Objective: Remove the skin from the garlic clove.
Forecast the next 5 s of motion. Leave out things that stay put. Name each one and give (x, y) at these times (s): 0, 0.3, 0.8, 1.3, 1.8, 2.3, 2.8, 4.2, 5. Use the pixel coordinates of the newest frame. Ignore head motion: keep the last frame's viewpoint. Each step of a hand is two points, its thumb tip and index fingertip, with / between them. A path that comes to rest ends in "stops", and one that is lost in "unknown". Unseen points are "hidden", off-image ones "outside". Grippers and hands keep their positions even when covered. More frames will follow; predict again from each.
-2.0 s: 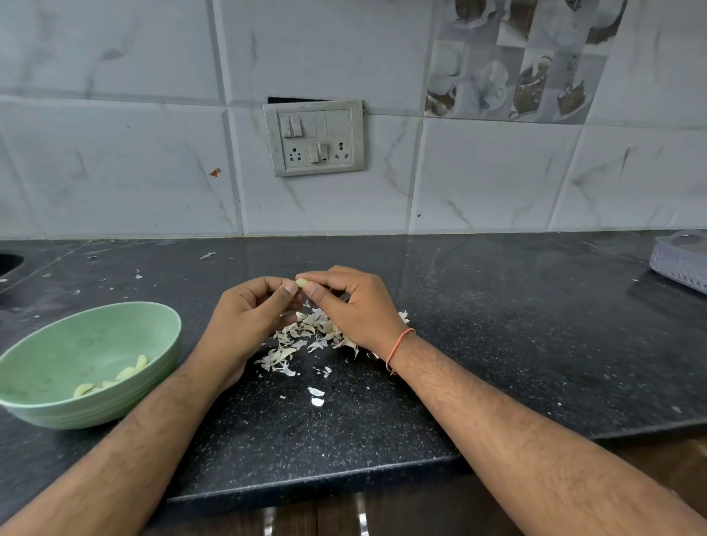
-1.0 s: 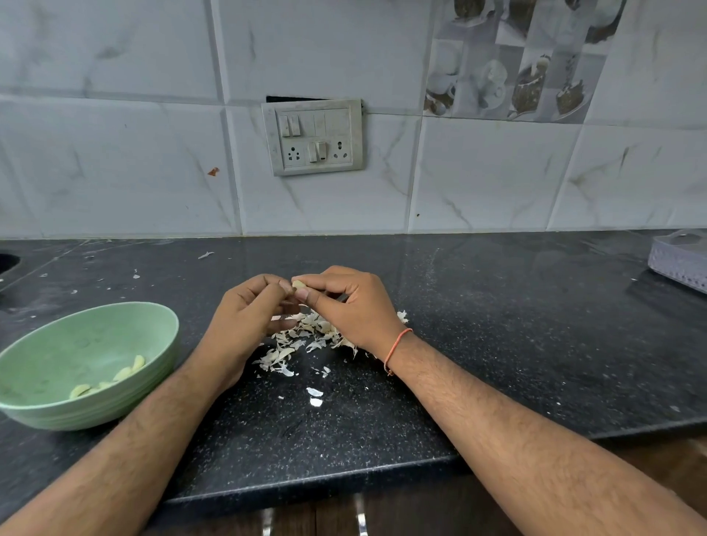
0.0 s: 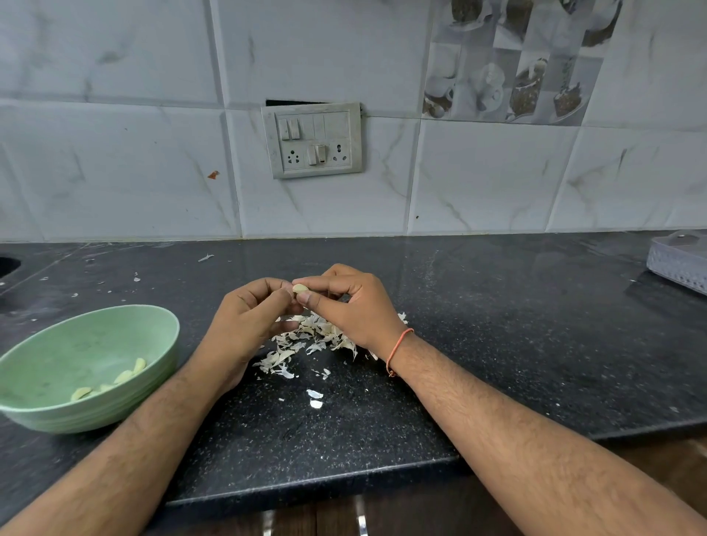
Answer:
small pale garlic clove: (299, 288) (301, 288) (299, 292) (308, 271) (307, 286) (304, 296) (304, 286) (311, 301) (309, 287)
left hand: (288, 291)/(298, 298) (291, 295)/(301, 297) (292, 299)/(296, 302) (302, 307)/(304, 313) (284, 297)/(297, 301) (292, 301)/(298, 303) (297, 309)/(298, 313) (299, 307)/(303, 310) (300, 318)/(302, 324)
right hand: (305, 294)/(300, 279) (306, 292)/(301, 278) (302, 297)/(297, 283) (317, 280)/(307, 272) (310, 292)/(304, 278) (307, 299)/(300, 286) (313, 288)/(304, 285) (313, 307)/(310, 292) (317, 293)/(308, 291)

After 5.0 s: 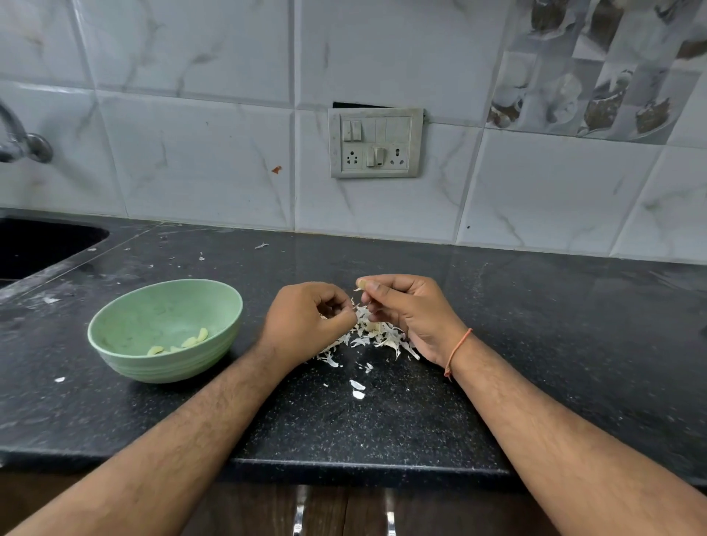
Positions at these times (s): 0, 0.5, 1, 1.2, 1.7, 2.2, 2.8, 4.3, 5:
small pale garlic clove: (361, 283) (359, 290) (358, 294) (354, 290) (350, 299) (354, 293) (351, 290) (352, 283) (353, 283)
left hand: (349, 311)/(351, 317) (355, 300)/(351, 293) (353, 296)/(348, 295) (352, 297)/(346, 299) (350, 307)/(347, 311) (349, 287)/(348, 287) (342, 283)/(345, 286) (342, 282)/(344, 285) (338, 277)/(339, 280)
right hand: (369, 289)/(359, 287) (361, 295)/(360, 287) (354, 301)/(356, 288) (358, 300)/(357, 289) (356, 303)/(350, 295) (360, 298)/(358, 276) (356, 301)/(355, 302) (358, 291)/(359, 287) (363, 286)/(359, 290)

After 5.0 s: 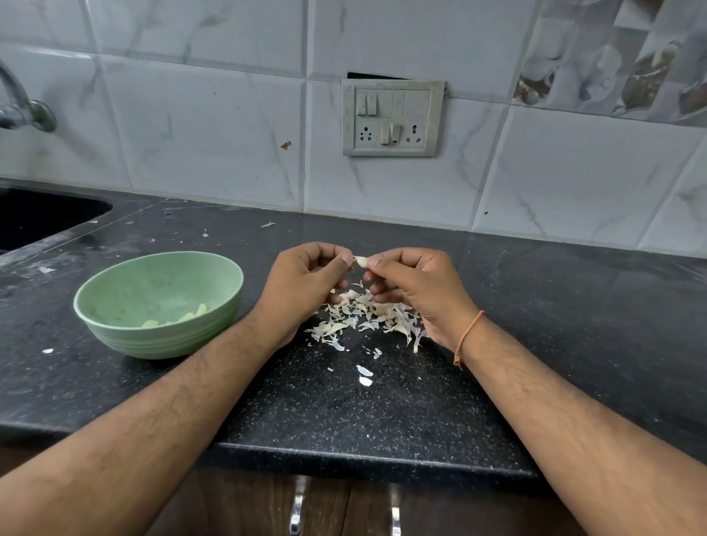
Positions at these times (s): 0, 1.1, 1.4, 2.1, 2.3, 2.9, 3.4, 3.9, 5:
small pale garlic clove: (362, 262) (366, 259) (364, 261) (364, 269) (363, 267) (377, 268) (370, 268) stops
left hand: (347, 256)/(348, 259) (346, 258)/(348, 265) (353, 255)/(359, 261) (357, 261)/(361, 274) (370, 276)/(372, 290) (354, 263)/(355, 278) (362, 272)/(364, 269) (357, 271)/(359, 274) (372, 272)/(371, 272)
right hand: (373, 265)/(369, 270) (376, 260)/(374, 265) (374, 263)/(370, 267) (374, 277)/(369, 267) (372, 276)/(369, 265) (376, 277)/(378, 264) (366, 279)/(370, 261) (367, 280)/(364, 261) (374, 273)/(371, 268)

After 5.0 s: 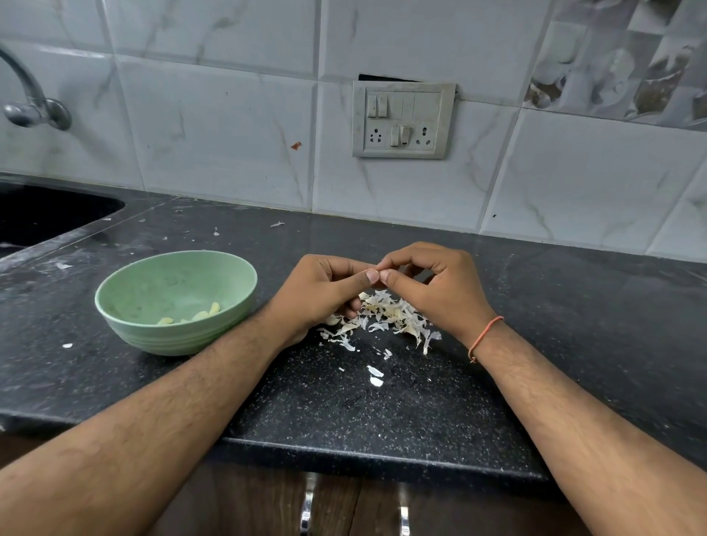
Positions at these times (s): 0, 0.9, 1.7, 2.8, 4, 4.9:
small pale garlic clove: (378, 273) (373, 261) (380, 273) (373, 259) (378, 261) (383, 252)
left hand: (383, 273)/(381, 274) (362, 267)/(367, 269) (375, 275)/(372, 274) (370, 263)/(372, 266) (367, 266)/(373, 270) (347, 262)/(357, 272)
right hand: (385, 275)/(382, 270) (388, 269)/(381, 269) (385, 272)/(384, 285) (384, 270)/(380, 258) (383, 272)/(380, 255) (389, 265)/(384, 251)

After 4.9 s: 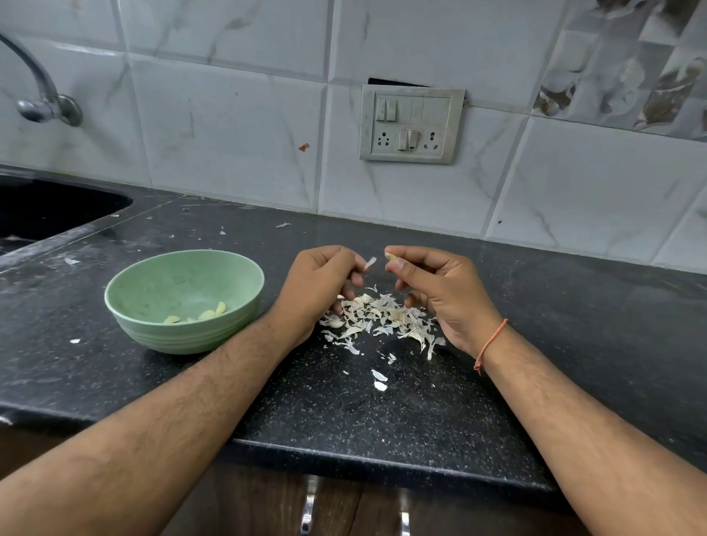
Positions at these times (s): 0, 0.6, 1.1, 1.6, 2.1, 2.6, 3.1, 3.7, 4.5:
small pale garlic clove: (390, 256) (387, 262) (386, 262) (387, 255) (388, 266) (388, 272) (385, 273) (385, 276) (393, 252)
left hand: (354, 265)/(364, 275) (377, 266)/(377, 269) (375, 268)/(378, 269) (375, 279)/(375, 284) (374, 272)/(377, 274) (379, 273)/(382, 276) (375, 277)/(381, 279) (371, 282)/(378, 286) (373, 287)/(378, 292)
right hand: (395, 269)/(391, 255) (391, 275)/(390, 258) (390, 276)/(387, 261) (394, 268)/(384, 262) (393, 273)/(390, 262) (392, 278)/(389, 267) (390, 278)/(388, 266) (388, 281)/(385, 269) (402, 265)/(391, 257)

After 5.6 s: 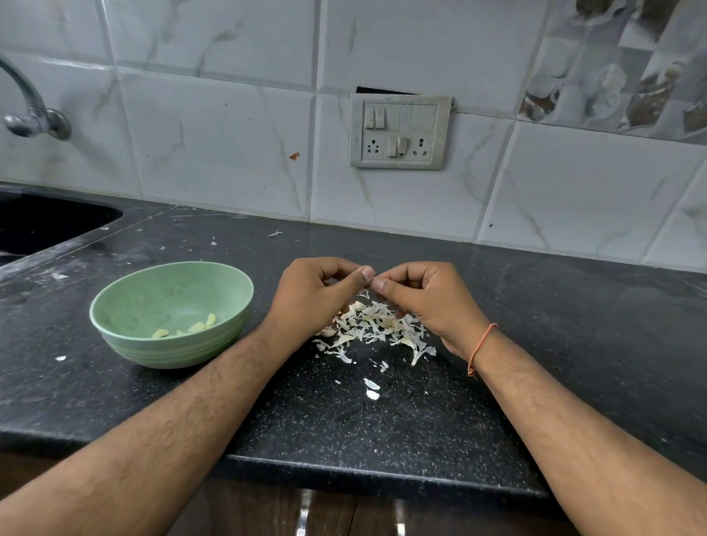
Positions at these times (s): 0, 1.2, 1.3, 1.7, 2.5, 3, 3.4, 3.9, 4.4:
small pale garlic clove: (371, 279) (371, 273) (370, 271) (375, 270) (379, 266) (374, 272) (372, 275) (372, 272) (392, 252)
left hand: (369, 270)/(368, 274) (363, 271)/(371, 277) (364, 272)/(371, 275) (364, 272)/(369, 278) (362, 263)/(369, 271) (362, 267)/(365, 271) (363, 266)/(369, 280) (366, 264)/(372, 277) (357, 270)/(363, 257)
right hand: (378, 285)/(378, 286) (374, 283)/(374, 270) (376, 279)/(376, 271) (379, 278)/(378, 271) (381, 277)/(381, 263) (376, 283)/(374, 277) (377, 283)/(373, 284) (380, 283)/(371, 285) (397, 262)/(384, 260)

